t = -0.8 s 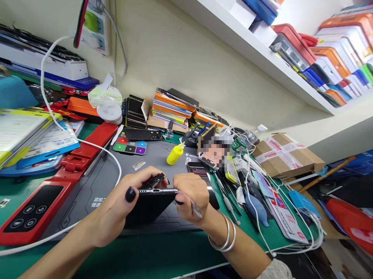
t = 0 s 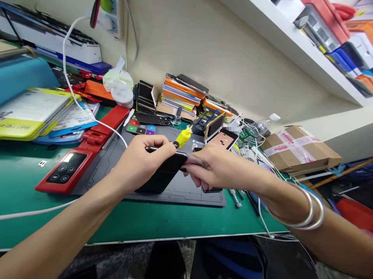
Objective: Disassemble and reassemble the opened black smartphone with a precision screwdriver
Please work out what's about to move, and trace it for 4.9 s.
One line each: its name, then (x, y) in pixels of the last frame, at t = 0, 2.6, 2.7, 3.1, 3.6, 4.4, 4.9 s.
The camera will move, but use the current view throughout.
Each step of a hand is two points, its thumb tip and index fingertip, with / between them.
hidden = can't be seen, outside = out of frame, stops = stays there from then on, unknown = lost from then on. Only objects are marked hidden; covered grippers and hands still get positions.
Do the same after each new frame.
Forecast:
black smartphone: (163, 170) (154, 178) (156, 178) (147, 159) (165, 165) (166, 161) (167, 161)
clear plastic pry card: (197, 161) (165, 138) (167, 138) (177, 134) (198, 164) (199, 166) (198, 168)
left hand: (175, 147)/(164, 160) (150, 138)/(163, 141) (151, 138)/(164, 142) (154, 125)/(158, 135) (170, 144)/(167, 162) (171, 147)/(162, 165) (170, 146)/(163, 163)
right hand: (183, 168)/(196, 184) (185, 140)/(192, 135) (188, 137)/(197, 140) (156, 135)/(179, 150) (195, 171)/(194, 184) (190, 176)/(195, 190) (186, 178)/(190, 193)

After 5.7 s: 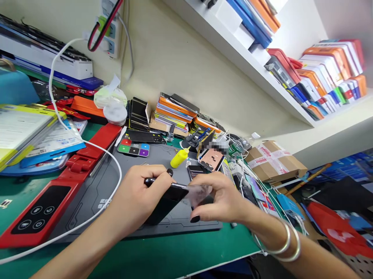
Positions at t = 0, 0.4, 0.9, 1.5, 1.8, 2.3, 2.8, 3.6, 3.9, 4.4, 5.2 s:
black smartphone: (168, 200) (172, 203) (175, 202) (173, 203) (172, 208) (180, 217) (182, 224) (179, 237) (176, 240) (176, 243) (174, 234)
clear plastic pry card: (198, 195) (202, 199) (202, 210) (185, 213) (187, 206) hidden hidden hidden hidden hidden (174, 227)
left hand: (171, 175)/(164, 198) (173, 177)/(169, 201) (174, 179)/(168, 199) (175, 178)/(171, 200) (171, 176)/(180, 170) (175, 213)/(195, 194) (184, 218)/(196, 201) (180, 241)/(191, 219) (164, 249)/(189, 229) (160, 246)/(187, 242) (162, 248)/(186, 232)
right hand: (184, 220)/(194, 206) (186, 209)/(196, 221) (182, 214)/(210, 217) (174, 224)/(189, 226) (177, 209)/(186, 220) (185, 220)/(189, 225) (185, 220)/(192, 230) (186, 225)/(194, 236) (177, 232)/(183, 236) (171, 236)/(171, 237) (173, 240)/(184, 261)

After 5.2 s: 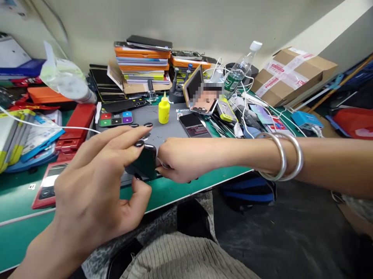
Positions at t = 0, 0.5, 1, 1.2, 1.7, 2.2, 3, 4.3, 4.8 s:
black smartphone: (143, 163) (141, 161) (131, 155) (120, 149) (124, 148) (127, 149) (133, 148) (137, 146) (141, 146)
clear plastic pry card: (161, 163) (160, 162) (151, 146) (129, 130) (133, 129) (136, 131) (121, 120) (110, 123) (110, 126)
left hand: (140, 176)/(149, 156) (136, 175)/(142, 153) (132, 138)/(123, 119) (112, 121)/(104, 112) (117, 125)/(107, 113) (120, 124)/(109, 111) (102, 109)/(110, 117) (93, 109)/(112, 122) (92, 112)/(114, 121)
right hand: (163, 171)/(176, 183) (159, 171)/(176, 184) (167, 165)/(174, 166) (183, 140)/(177, 169) (179, 152)/(186, 179) (181, 159)/(191, 183) (117, 134)/(145, 140) (109, 118)/(128, 128) (109, 121)/(127, 127)

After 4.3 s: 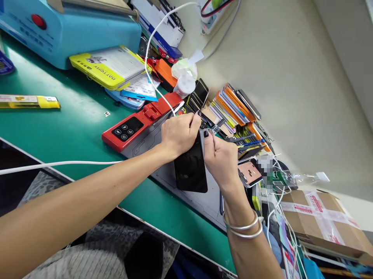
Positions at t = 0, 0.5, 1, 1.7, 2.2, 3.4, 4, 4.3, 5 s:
black smartphone: (190, 163) (189, 163) (188, 162) (187, 161) (186, 159) (188, 164) (184, 158) (186, 161) (209, 176)
clear plastic pry card: (203, 137) (198, 137) (196, 144) (202, 166) (205, 172) (215, 168) (225, 191) (230, 202) (214, 178)
left hand: (196, 114)/(192, 130) (190, 113)/(189, 128) (188, 112)/(189, 128) (189, 114)/(188, 130) (188, 114)/(188, 129) (188, 114)/(187, 133) (182, 112)/(182, 128) (182, 113)/(179, 128) (215, 119)/(206, 131)
right hand: (207, 134)/(212, 153) (201, 133)/(212, 151) (200, 144)/(212, 162) (205, 165)/(216, 186) (208, 174)/(211, 194) (205, 161)/(216, 178) (197, 192)/(209, 212) (212, 191)/(224, 213) (204, 180)/(221, 182)

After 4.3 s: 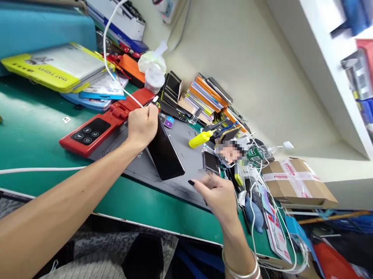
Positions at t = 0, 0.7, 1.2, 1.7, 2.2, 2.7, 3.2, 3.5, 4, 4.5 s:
black smartphone: (164, 151) (177, 159) (188, 177) (171, 158) (184, 147) (190, 161) (186, 161) (186, 161) (186, 162) (183, 166)
clear plastic pry card: (205, 181) (195, 163) (199, 167) (199, 167) (199, 167) hidden hidden hidden hidden hidden
small thin metal blade: hidden (172, 135) (172, 135) (170, 137) (179, 137) (224, 145) (215, 138) (213, 140) (218, 140) (219, 147)
left hand: (151, 105)/(150, 121) (175, 104)/(171, 118) (188, 169)/(173, 148) (180, 136)/(162, 126) (201, 149)/(176, 119) (199, 158)/(187, 139) (197, 156)/(186, 141) (195, 155)/(186, 142) (198, 154)/(184, 140) (196, 158)/(180, 146)
right hand: (191, 175)/(204, 192) (188, 167)/(203, 165) (224, 182)/(221, 183) (171, 142)/(168, 140) (179, 133)/(178, 133) (229, 164)/(213, 161) (226, 161)/(206, 157) (223, 158)/(206, 156) (213, 148)/(207, 160) (206, 155)/(203, 168)

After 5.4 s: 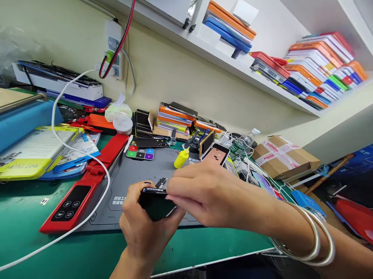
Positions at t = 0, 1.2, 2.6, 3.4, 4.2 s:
black smartphone: (156, 204) (159, 208) (157, 214) (159, 208) (164, 200)
left hand: (174, 192)/(152, 187) (174, 195)/(154, 195) (178, 201)/(156, 206) (175, 197)/(156, 201) (177, 193)/(162, 180)
right hand: (171, 193)/(182, 204) (172, 195)/(185, 198) (174, 208)/(183, 219) (172, 194)/(187, 198) (174, 192)/(193, 198)

